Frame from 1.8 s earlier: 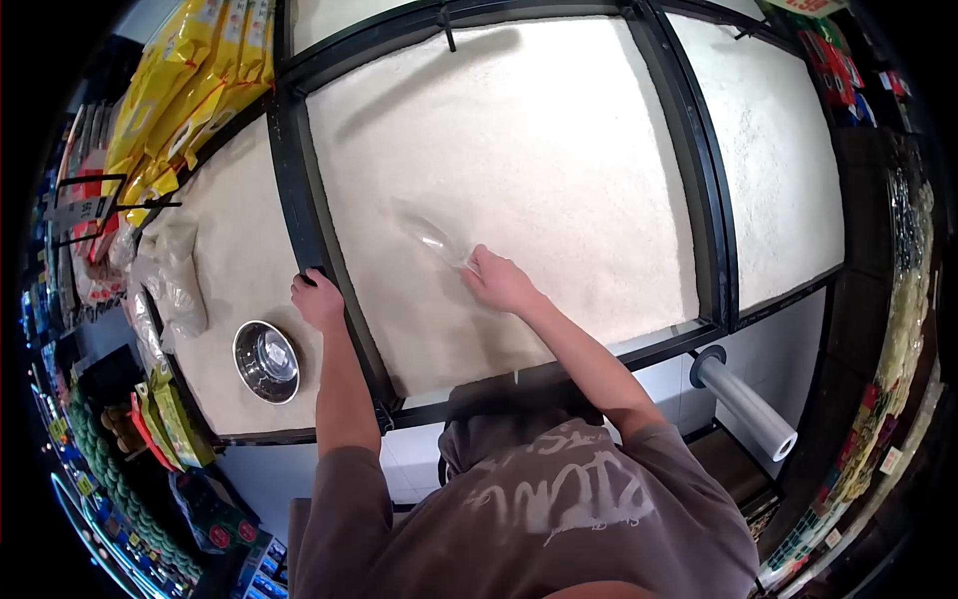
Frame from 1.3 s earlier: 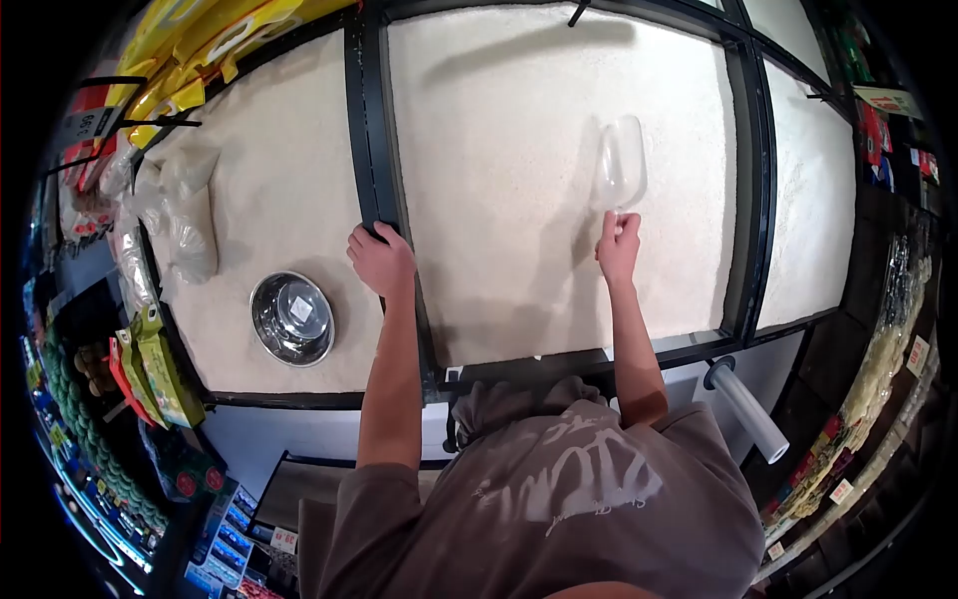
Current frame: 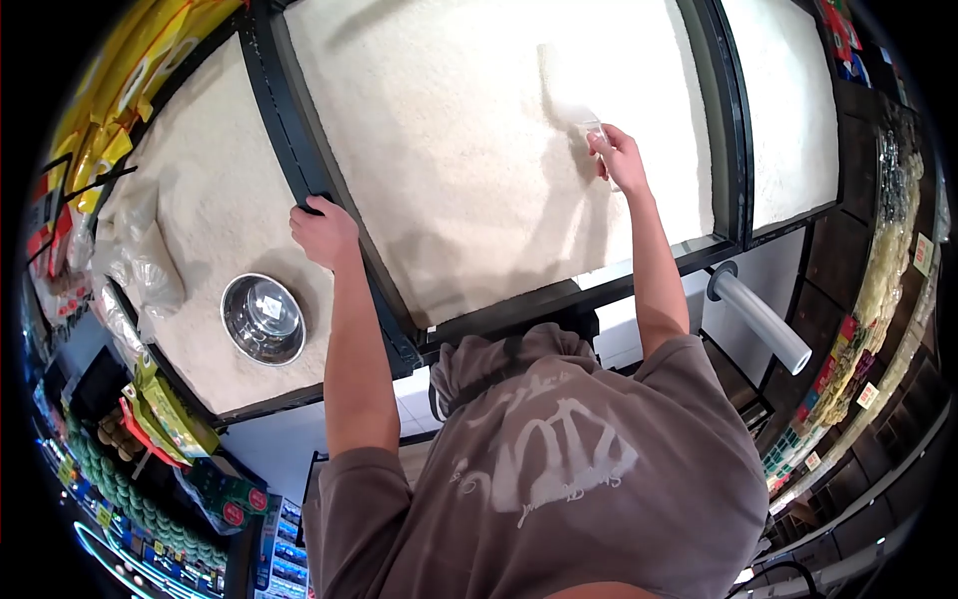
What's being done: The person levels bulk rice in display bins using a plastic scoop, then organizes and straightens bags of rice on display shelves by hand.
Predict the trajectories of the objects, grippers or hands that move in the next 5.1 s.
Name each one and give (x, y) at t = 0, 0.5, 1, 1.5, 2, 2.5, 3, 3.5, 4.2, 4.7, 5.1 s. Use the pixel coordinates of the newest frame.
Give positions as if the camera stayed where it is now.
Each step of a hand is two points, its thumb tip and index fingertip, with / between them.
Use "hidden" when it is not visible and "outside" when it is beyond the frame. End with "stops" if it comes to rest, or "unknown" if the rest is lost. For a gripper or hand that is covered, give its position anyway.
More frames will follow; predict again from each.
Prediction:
clear plastic scoop: (572, 96) (495, 181) (483, 153) (465, 126) (463, 98) (478, 46) (477, 32) (494, 21) (492, 14) (459, 49) (454, 233)
right hand: (588, 138)/(585, 137) (552, 197)/(551, 177) (543, 168)/(541, 145) (515, 160)/(526, 142) (486, 145)/(501, 138) (495, 100)/(509, 96) (470, 88)/(488, 89) (485, 66)/(497, 75) (524, 45)/(515, 57) (507, 65)/(507, 80) (504, 227)/(506, 220)

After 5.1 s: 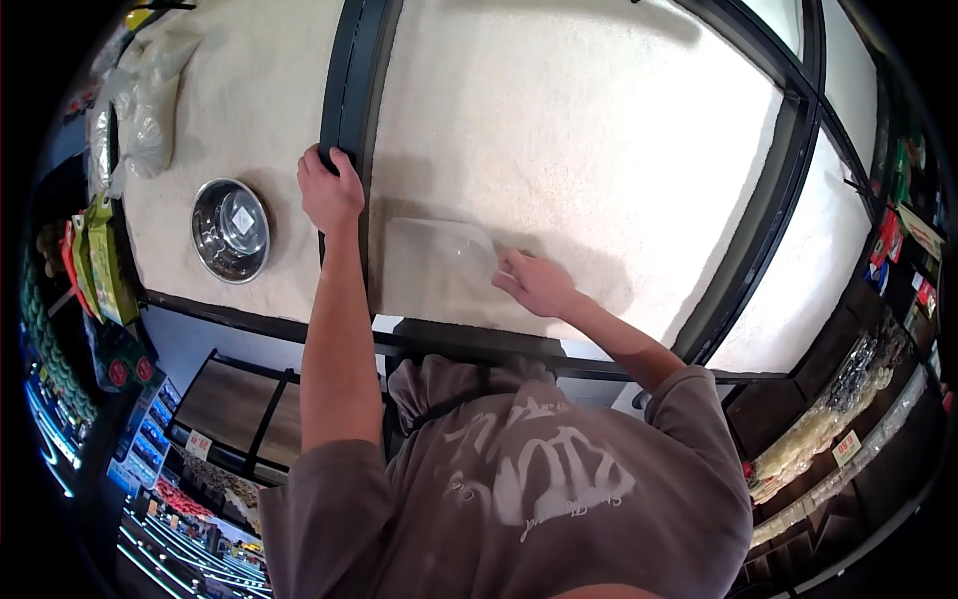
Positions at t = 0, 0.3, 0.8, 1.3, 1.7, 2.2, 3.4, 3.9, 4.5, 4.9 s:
clear plastic scoop: (452, 252) (562, 177) (445, 270) (474, 183) (678, 150) (697, 141) (649, 182) (721, 242) (649, 252) (707, 265)
right hand: (500, 273)/(504, 265) (548, 236)/(568, 232) (481, 310)/(496, 297) (502, 233)/(523, 223) (652, 195)/(666, 202) (657, 177)/(669, 182) (648, 231)/(654, 227) (693, 267)/(695, 273) (644, 298)/(650, 293) (681, 296)/(686, 296)

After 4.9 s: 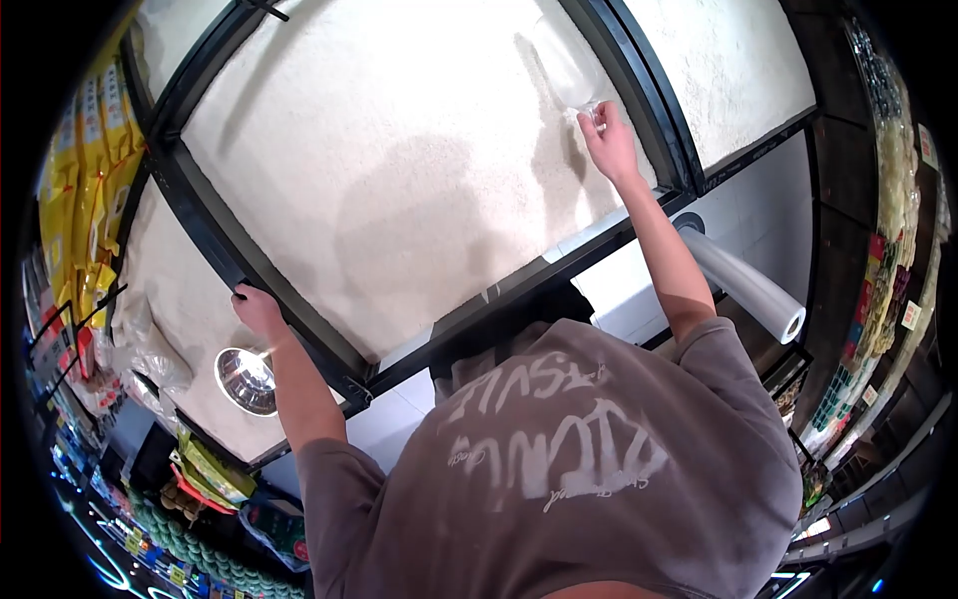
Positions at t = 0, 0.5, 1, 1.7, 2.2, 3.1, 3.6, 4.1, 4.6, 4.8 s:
clear plastic scoop: (566, 72) (378, 205) (523, 101) (544, 112) (547, 122) (553, 74) (584, 93) (528, 135) (554, 122) (582, 158)
right hand: (576, 120)/(590, 116) (415, 234)/(429, 222) (522, 154)/(539, 156) (570, 148)/(589, 150) (575, 159)/(592, 160) (557, 120)/(573, 123) (577, 147)/(591, 160) (487, 176)/(497, 188) (510, 149)/(516, 164) (532, 169)/(535, 183)

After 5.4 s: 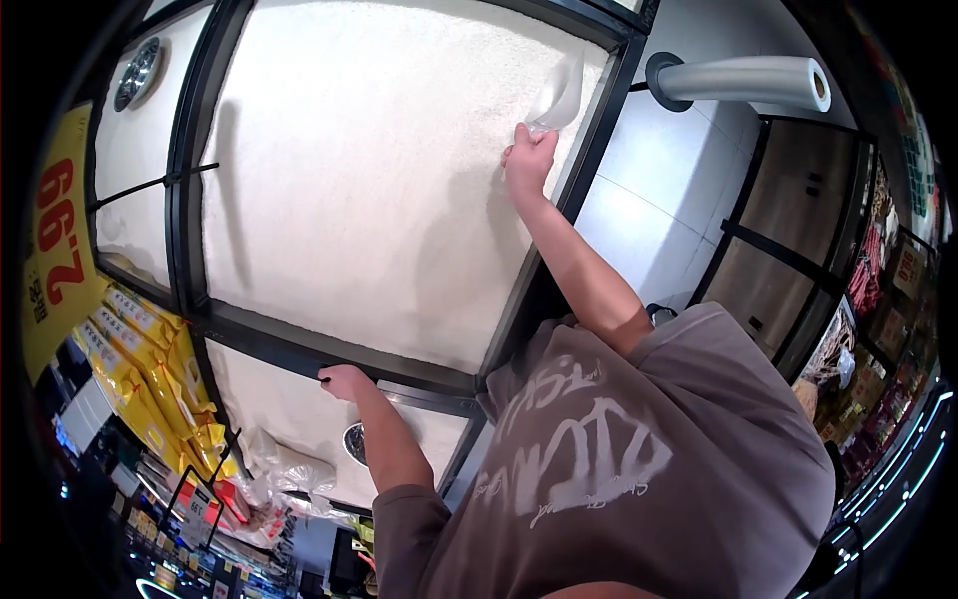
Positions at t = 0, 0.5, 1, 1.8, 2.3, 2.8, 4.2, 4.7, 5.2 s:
clear plastic scoop: (555, 96) (551, 133) (532, 130) (517, 106) (566, 101) (520, 84) (510, 93) (524, 121) (440, 147)
right hand: (510, 126)/(520, 139) (506, 170)/(518, 182) (501, 172)/(513, 184) (496, 149)/(508, 155) (544, 134)/(545, 145) (518, 127)/(521, 138) (492, 147)/(514, 144) (516, 158)/(510, 166) (457, 189)/(463, 194)

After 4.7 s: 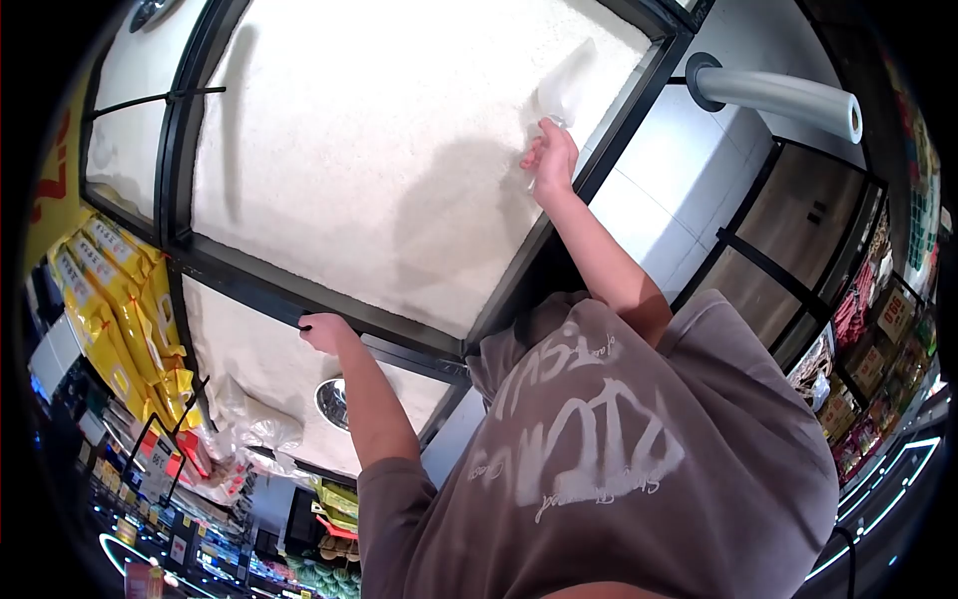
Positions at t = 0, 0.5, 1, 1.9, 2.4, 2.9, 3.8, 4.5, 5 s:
clear plastic scoop: (561, 88) (471, 98) (486, 86) (538, 56) (543, 78) (571, 77) (552, 135) (519, 110) (499, 49)
right hand: (547, 122)/(538, 130) (481, 142)/(485, 149) (499, 135)/(516, 134) (520, 106)/(532, 112) (525, 127)/(534, 134) (537, 115)/(544, 119) (521, 172)/(525, 176) (567, 108)/(580, 89) (546, 42)/(552, 30)

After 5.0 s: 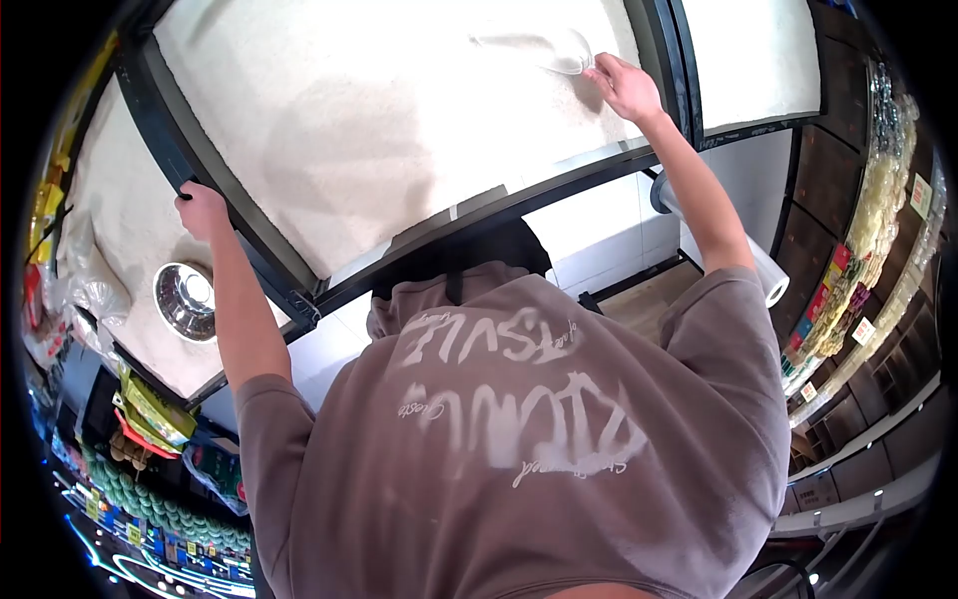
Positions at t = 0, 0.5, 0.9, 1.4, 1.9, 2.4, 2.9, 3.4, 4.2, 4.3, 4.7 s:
clear plastic scoop: (542, 52) (502, 112) (548, 143) (523, 120) (488, 109) (401, 155) (373, 157) (532, 107) outside outside (494, 75)
right hand: (585, 78)/(595, 72) (551, 128)/(561, 119) (590, 130)/(592, 117) (573, 116)/(581, 108) (539, 116)/(546, 106) (451, 168)/(461, 157) (419, 179)/(436, 171) (557, 135)/(595, 109) (558, 19)/(574, 14) (562, 6)/(576, 4) (555, 72)/(557, 59)

